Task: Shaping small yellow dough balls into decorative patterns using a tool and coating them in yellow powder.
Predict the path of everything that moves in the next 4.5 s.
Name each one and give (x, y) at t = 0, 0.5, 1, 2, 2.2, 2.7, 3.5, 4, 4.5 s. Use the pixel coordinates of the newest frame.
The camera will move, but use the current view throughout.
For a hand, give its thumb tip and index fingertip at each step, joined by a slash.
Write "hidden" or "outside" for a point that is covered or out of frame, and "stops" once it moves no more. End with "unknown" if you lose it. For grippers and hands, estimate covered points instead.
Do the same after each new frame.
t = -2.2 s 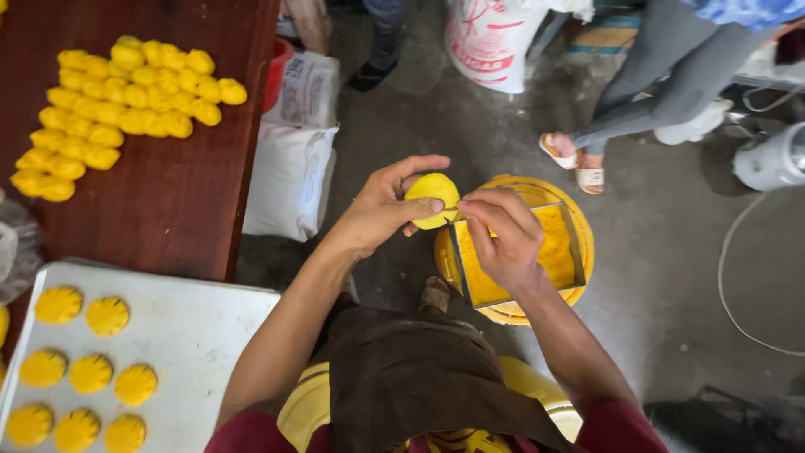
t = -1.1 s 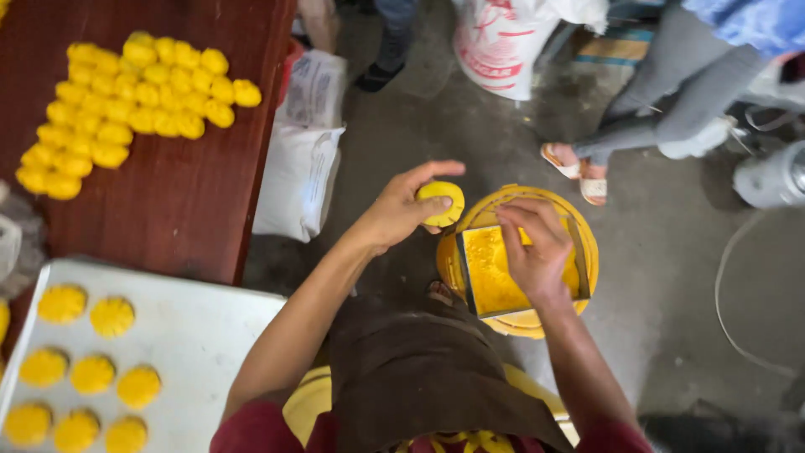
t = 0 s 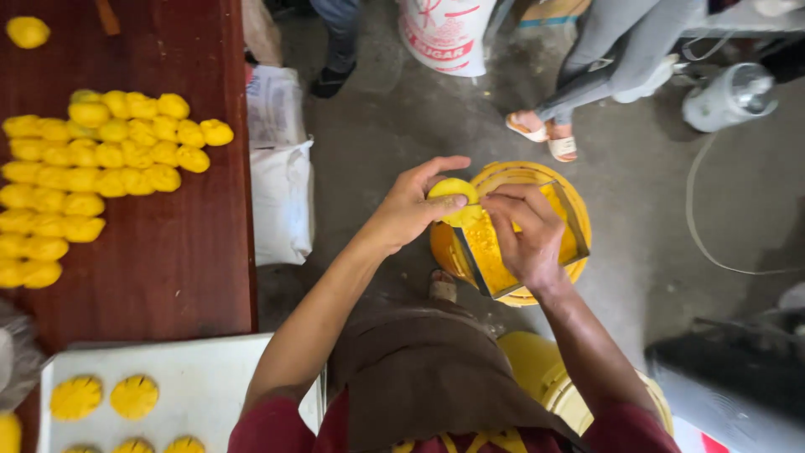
yellow scored dough disc: (454, 201) (480, 209) (440, 215) (470, 216) (459, 218) (480, 220) (416, 239) (159, 371) (106, 322)
thin metal blade: hidden hidden hidden (519, 210) (482, 208) (476, 218) (468, 230) (227, 250) outside
left hand: (463, 202)/(468, 163) (482, 204)/(488, 186) (446, 208)/(455, 182) (476, 214)/(478, 189) (460, 214)/(466, 179) (480, 216)/(489, 198) (412, 237)/(414, 207) (158, 373)/(147, 363) (82, 340)/(82, 316)
right hand: (494, 207)/(490, 200) (536, 203)/(538, 198) (502, 217)/(499, 211) (522, 215)/(520, 209) (494, 213)/(490, 207) (545, 222)/(546, 215) (479, 235)/(477, 226) (198, 226)/(190, 220) (64, 275)/(75, 259)

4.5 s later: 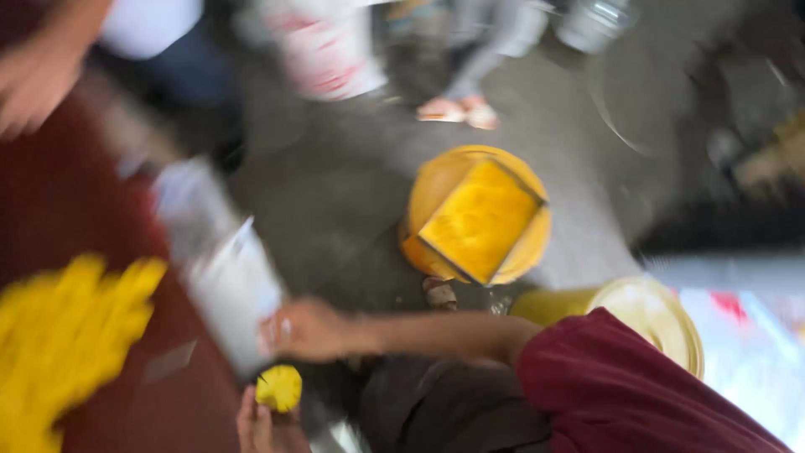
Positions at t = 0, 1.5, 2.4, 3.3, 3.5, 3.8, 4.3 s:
yellow scored dough disc: (279, 388) (568, 273) (587, 301) (666, 262) (649, 259) (750, 146) (545, 167)
left hand: (267, 406)/(257, 386) (524, 222)/(538, 179) (551, 171)/(549, 149) (552, 196)/(556, 181) (510, 202)/(518, 189) (510, 200)/(506, 188) (525, 176)/(520, 173)
right hand: (269, 344)/(267, 330) (587, 270)/(579, 267) (602, 298)/(591, 294) (694, 262)/(684, 249) (688, 258)/(680, 250) (695, 166)/(713, 138) (528, 178)/(544, 149)

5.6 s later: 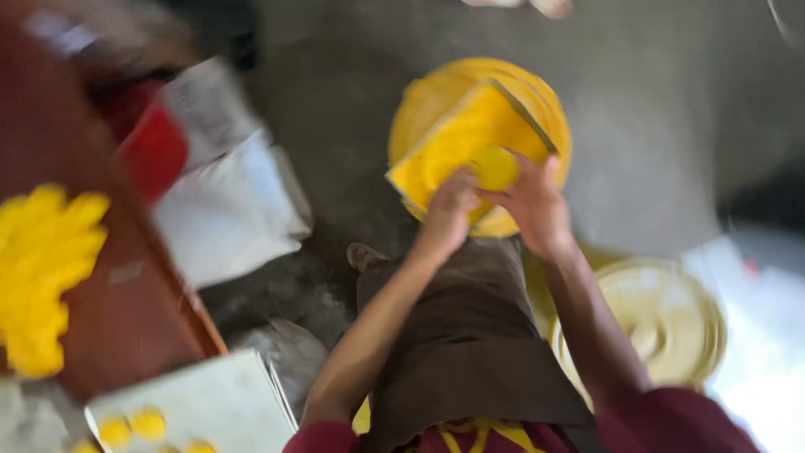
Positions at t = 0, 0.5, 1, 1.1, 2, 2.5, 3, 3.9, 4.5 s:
yellow scored dough disc: (493, 169) (492, 236) (340, 344) (332, 353) (321, 356) stops
small yellow dough piece: hidden hidden hidden hidden hidden hidden hidden (279, 229) (314, 298)
left hand: (475, 193)/(476, 180) (480, 243)/(480, 237) (330, 369)/(323, 363) (325, 380)/(316, 375) (329, 375)/(311, 380) (394, 302)/(393, 304) (592, 168)/(591, 155) (290, 231)/(271, 225) (330, 305)/(295, 305)
right hand: (559, 164)/(498, 151) (497, 229)/(482, 230) (318, 353)/(315, 350) (311, 363)/(308, 358) (345, 341)/(335, 333) (492, 248)/(484, 237) (617, 210)/(611, 197) (435, 243)/(429, 224) (434, 232)/(424, 220)

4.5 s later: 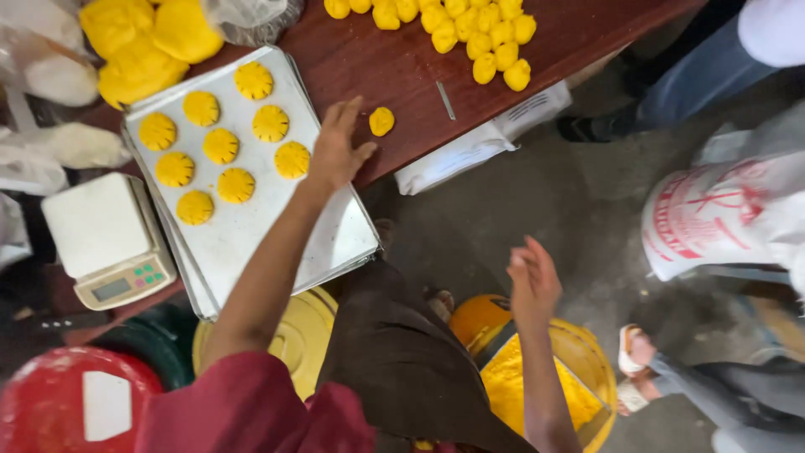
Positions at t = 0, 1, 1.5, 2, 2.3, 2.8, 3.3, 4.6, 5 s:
thin metal blade: (445, 101) (445, 101) (445, 101) (445, 101) (445, 101) (445, 101) hidden (437, 80) (436, 80)
small yellow dough piece: (381, 121) (385, 100) (389, 105) (386, 102) (388, 102) (388, 105) (380, 102) stops
left hand: (376, 147)/(365, 95) (373, 112)/(372, 81) (380, 108)/(386, 100) (378, 102)/(381, 97) (375, 103)/(382, 85) (374, 100)/(379, 90) (340, 96)/(344, 80) (384, 158)/(379, 111) (399, 132)/(387, 97)
right hand: (520, 259)/(530, 241) (393, 108)/(398, 85) (397, 110)/(396, 97) (396, 108)/(396, 90) (395, 114)/(398, 93) (399, 106)/(402, 90) (368, 33)/(386, 2) (437, 92)/(450, 87) (445, 87)/(448, 87)

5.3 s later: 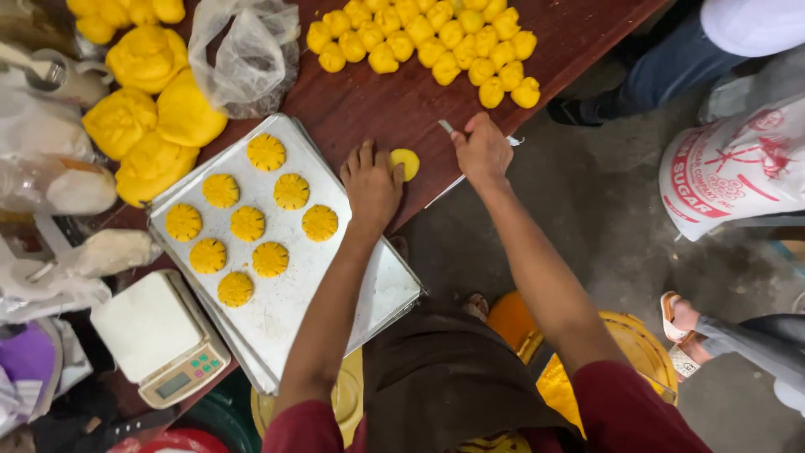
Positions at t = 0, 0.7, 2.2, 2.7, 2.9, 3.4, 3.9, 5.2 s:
thin metal blade: (448, 128) (465, 143) hidden hidden hidden hidden (582, 282) (570, 278)
small yellow dough piece: (404, 164) (401, 162) (510, 202) (534, 235) (514, 225) (503, 214) (543, 264) (528, 257)
left hand: (399, 167)/(385, 150) (402, 164)/(395, 142) (515, 203)/(523, 176) (543, 240)/(547, 206) (528, 229)/(532, 195) (510, 219)/(523, 195) (564, 284)/(574, 233) (547, 266)/(557, 237)
right hand: (457, 136)/(470, 131) (474, 152)/(488, 153) (549, 229)/(554, 227) (599, 271)/(603, 271) (575, 254)/(577, 256) (573, 250)/(572, 245) (598, 283)/(599, 285) (583, 278)/(583, 278)

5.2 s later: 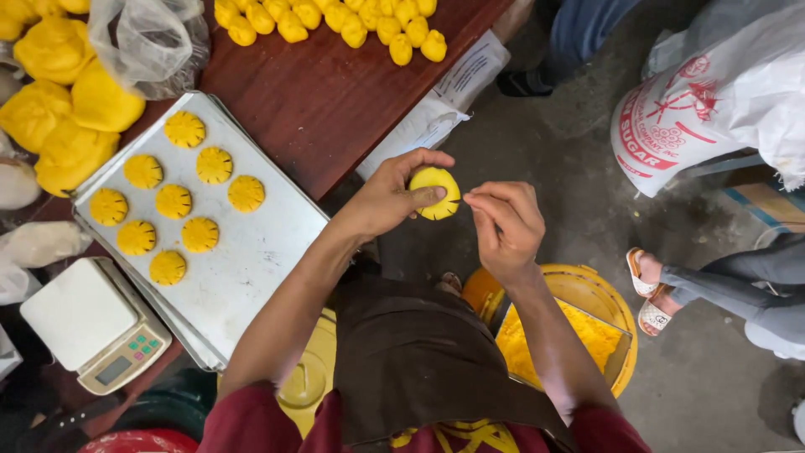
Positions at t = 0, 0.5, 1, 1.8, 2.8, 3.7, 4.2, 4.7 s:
thin metal blade: (460, 199) hidden hidden hidden hidden hidden (343, 83) (343, 83)
small yellow dough piece: (434, 193) (409, 160) (425, 184) (401, 163) (411, 185) (319, 170) (321, 137) (368, 44)
left hand: (445, 194)/(453, 168) (412, 157)/(426, 142) (434, 178)/(446, 148) (403, 164)/(419, 144) (420, 186)/(435, 156) (306, 164)/(316, 155) (305, 139)/(311, 122) (350, 40)/outside
right hand: (477, 201)/(472, 197) (460, 169)/(455, 163) (482, 189)/(477, 183) (461, 185)/(456, 178) (453, 188)/(447, 183) (371, 111)/(368, 104) (343, 130)/(344, 122) (384, 65)/(403, 45)

